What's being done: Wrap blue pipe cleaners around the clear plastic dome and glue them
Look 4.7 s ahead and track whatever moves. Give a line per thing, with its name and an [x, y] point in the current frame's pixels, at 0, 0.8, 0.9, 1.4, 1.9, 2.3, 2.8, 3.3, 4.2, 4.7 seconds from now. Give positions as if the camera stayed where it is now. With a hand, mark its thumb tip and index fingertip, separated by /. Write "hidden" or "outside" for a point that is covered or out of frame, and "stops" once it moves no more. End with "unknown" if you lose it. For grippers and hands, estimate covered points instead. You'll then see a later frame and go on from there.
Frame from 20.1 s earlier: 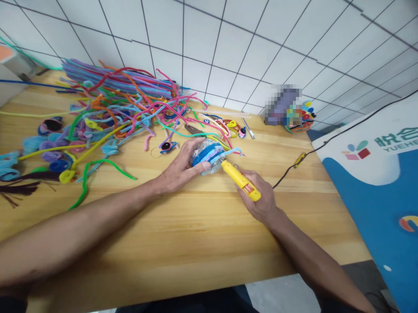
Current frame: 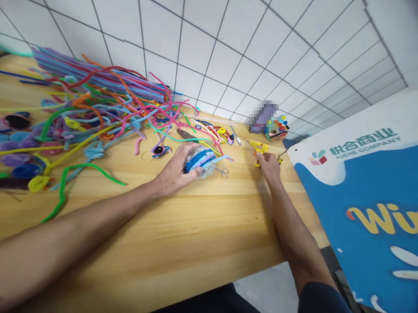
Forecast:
right hand: [258, 153]/[261, 156] [214, 161]/[215, 163] [214, 161]/[215, 163] [214, 162]/[215, 165] [214, 161]/[215, 164] [213, 161]/[215, 164] [213, 163]/[216, 165] stops

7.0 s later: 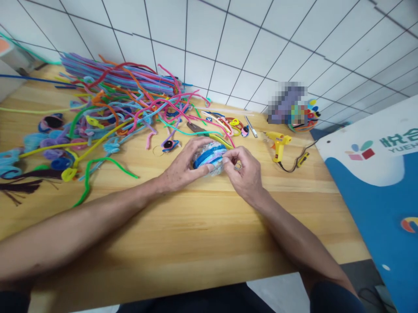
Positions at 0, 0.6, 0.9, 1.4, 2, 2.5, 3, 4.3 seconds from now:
left hand: [213, 168]/[216, 144] [214, 169]/[216, 144] [214, 169]/[216, 145] [212, 172]/[217, 144] [211, 177]/[217, 144] [217, 170]/[208, 148] [214, 167]/[213, 144] [216, 169]/[208, 145]
right hand: [226, 159]/[224, 162] [227, 161]/[226, 164] [226, 162]/[226, 164] [226, 162]/[227, 163] [227, 161]/[227, 163] [222, 166]/[223, 170] [220, 162]/[224, 161] [218, 165]/[221, 165]

